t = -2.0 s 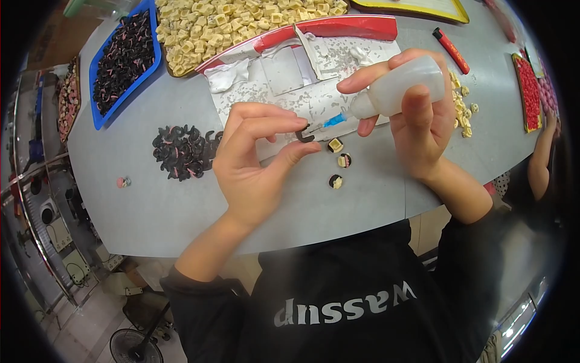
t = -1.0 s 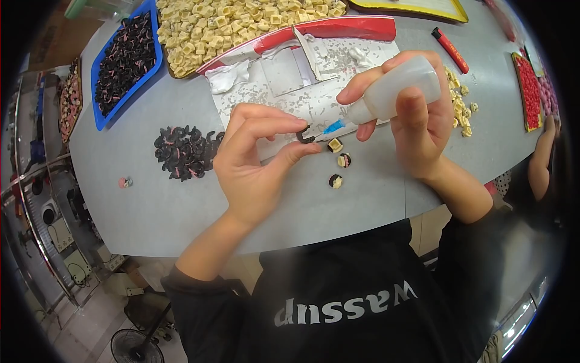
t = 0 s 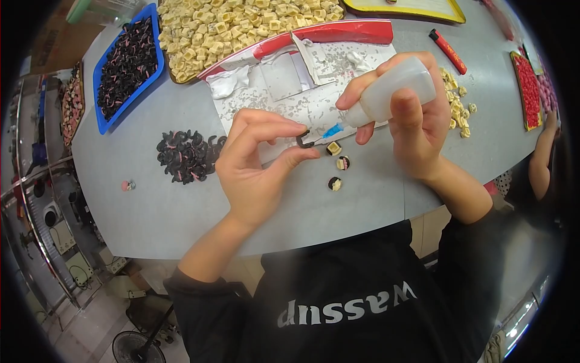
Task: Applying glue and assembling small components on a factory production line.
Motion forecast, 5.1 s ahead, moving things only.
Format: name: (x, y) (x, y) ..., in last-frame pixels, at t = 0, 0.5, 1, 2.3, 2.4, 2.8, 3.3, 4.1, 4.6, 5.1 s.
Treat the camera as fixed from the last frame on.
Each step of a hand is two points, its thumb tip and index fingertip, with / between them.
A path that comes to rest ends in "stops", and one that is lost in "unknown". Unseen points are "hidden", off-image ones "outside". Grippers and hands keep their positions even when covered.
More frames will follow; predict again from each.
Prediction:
translucent glue bottle with blue needle tip: (391, 93) (391, 94) (391, 95) (392, 93) (393, 93) (393, 91) (392, 92) (404, 70) (347, 97) (350, 95)
black curved plastic piece: (303, 141) (305, 142) (304, 142) (309, 145) (309, 145) (306, 142) (307, 143) (292, 136) (216, 111) (214, 109)
left hand: (314, 152)/(300, 131) (317, 154)/(301, 132) (312, 154)/(301, 131) (320, 158)/(305, 134) (320, 158)/(305, 134) (318, 156)/(303, 132) (319, 157)/(304, 133) (304, 148)/(286, 123) (233, 115)/(211, 104) (230, 112)/(208, 100)

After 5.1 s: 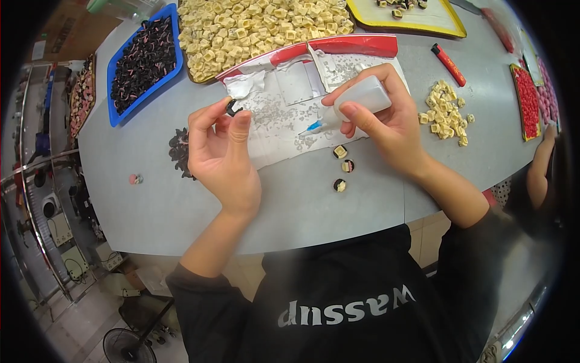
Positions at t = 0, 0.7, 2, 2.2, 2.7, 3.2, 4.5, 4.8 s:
translucent glue bottle with blue needle tip: (357, 103) (346, 105) (347, 109) (348, 106) (371, 94) (320, 112) stops
left hand: (247, 112)/(227, 100) (239, 111)/(222, 100) (247, 111)/(231, 100) (248, 111)/(232, 100) (250, 110)/(234, 99) (248, 121)/(240, 114) (271, 112)/(261, 107) (273, 110)/(261, 104)
right hand: (348, 105)/(355, 88) (338, 112)/(347, 95) (336, 114)/(345, 97) (337, 113)/(347, 96) (365, 96)/(380, 78) (324, 130)/(330, 112) (430, 145)/(436, 137) (434, 153)/(439, 146)

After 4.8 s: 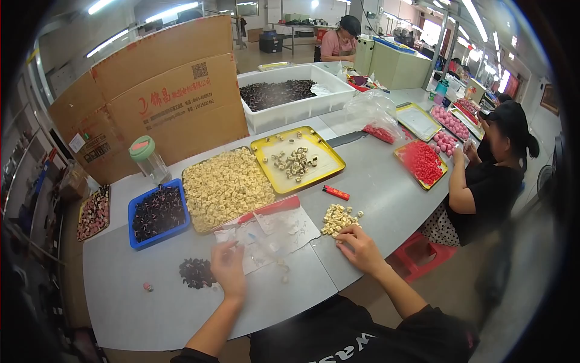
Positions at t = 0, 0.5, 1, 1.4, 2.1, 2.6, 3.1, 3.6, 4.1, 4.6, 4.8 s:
black curved plastic piece: hidden hidden hidden hidden hidden hidden hidden (259, 255) (262, 260) (267, 262) (269, 267)
cream plastic doll head piece: hidden (339, 225) hidden hidden (263, 244) (264, 247) (264, 248) (263, 249) (264, 255) (268, 262) (271, 266)
left hand: (241, 247)/(235, 244) (246, 248)/(240, 245) (248, 251)/(241, 246) (252, 256)/(243, 250) (256, 258)/(247, 252) (258, 261)/(248, 254) (260, 262)/(250, 255) (265, 260)/(253, 252) (269, 264)/(257, 255) (272, 267)/(262, 256) (275, 271)/(265, 259)
right hand: (342, 245)/(341, 240) (341, 231)/(340, 225) (278, 222)/(275, 214) (269, 250)/(264, 244) (268, 249)/(264, 242) (270, 252)/(265, 245) (269, 252)/(264, 245) (270, 251)/(265, 244) (270, 254)/(265, 249) (271, 261)/(270, 249) (274, 266)/(272, 248)

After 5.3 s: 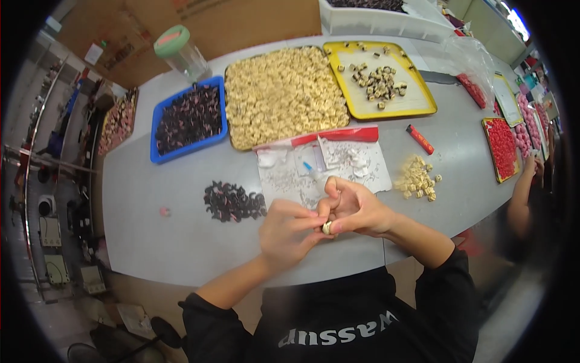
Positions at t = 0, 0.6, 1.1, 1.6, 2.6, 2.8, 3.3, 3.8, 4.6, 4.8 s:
black curved plastic piece: (324, 228) hidden hidden hidden (322, 247) (324, 250) (327, 256) (326, 255) (327, 237) (326, 237)
cream plastic doll head piece: (327, 228) (312, 221) (313, 217) (316, 227) (323, 247) (326, 250) (328, 256) (328, 254) (328, 234) (327, 234)
left hand: (325, 232)/(321, 222) (319, 227)/(306, 221) (316, 221)/(306, 215) (317, 228)/(309, 221) (329, 250)/(317, 239) (334, 256)/(322, 243) (339, 261)/(322, 252) (338, 258)/(323, 250) (324, 243)/(331, 221) (324, 242)/(329, 223)
right hand: (331, 229)/(333, 198) (319, 223)/(303, 217) (318, 220)/(305, 225) (324, 233)/(311, 239) (328, 257)/(316, 257) (331, 263)/(318, 258) (335, 270)/(322, 261) (334, 269)/(323, 259) (329, 246)/(321, 228) (328, 243)/(322, 227)

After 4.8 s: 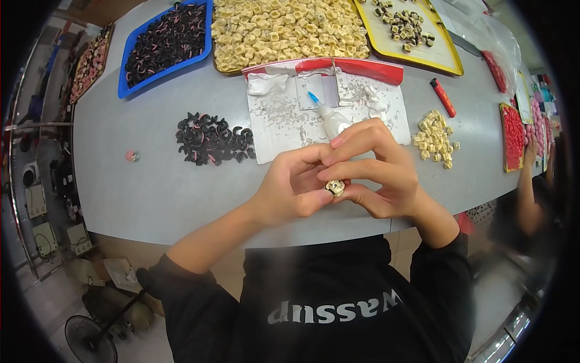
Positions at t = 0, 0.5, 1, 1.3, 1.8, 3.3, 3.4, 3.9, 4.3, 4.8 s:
cream plastic doll head piece: (335, 187) (344, 194) (346, 196) (346, 197) (323, 183) (327, 173) (328, 175) (330, 180) (332, 184) (334, 188)
left hand: (330, 197)/(339, 171) (334, 200)/(353, 173) (331, 202)/(354, 174) (331, 203)/(353, 174) (332, 187)/(342, 156) (327, 184)/(344, 161) (328, 184)/(344, 161) (332, 197)/(349, 167) (335, 197)/(350, 165) (326, 194)/(351, 177)
right hand: (336, 199)/(330, 177) (345, 196)/(336, 179) (345, 200)/(337, 177) (344, 201)/(337, 178) (333, 186)/(328, 163) (326, 193)/(326, 173) (327, 192)/(327, 173) (328, 195)/(324, 179) (326, 198)/(322, 182) (330, 200)/(331, 175)

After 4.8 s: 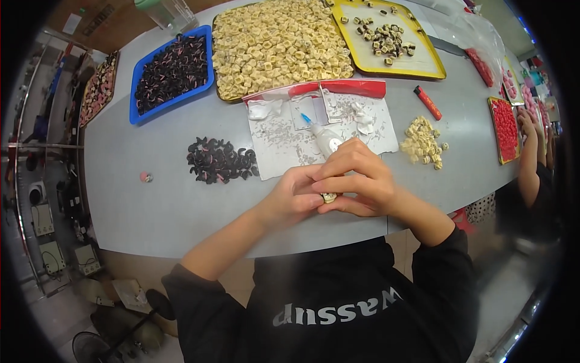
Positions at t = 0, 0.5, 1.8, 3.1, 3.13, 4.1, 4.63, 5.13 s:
translucent glue bottle with blue needle tip: (327, 141) (327, 141) (327, 141) (327, 141) (327, 141) (327, 141) (321, 140) (337, 125)
black curved plastic piece: (327, 197) hidden (354, 175) (354, 175) (354, 175) (354, 175) hidden hidden
cream plastic doll head piece: (329, 196) hidden (354, 173) (354, 173) (354, 173) (354, 173) hidden hidden
left hand: (321, 200)/(342, 184) (243, 157)/(252, 147) (180, 209)/(168, 203) (208, 203)/(188, 187) (209, 203)/(192, 187) (215, 182)/(208, 175) (204, 183)/(203, 176) (199, 179)/(197, 172)
right hand: (324, 205)/(322, 183) (362, 156)/(356, 146) (405, 205)/(401, 189) (413, 207)/(406, 208) (412, 206)/(406, 208) (378, 176)/(380, 168) (326, 152)/(333, 133) (341, 148)/(349, 119)

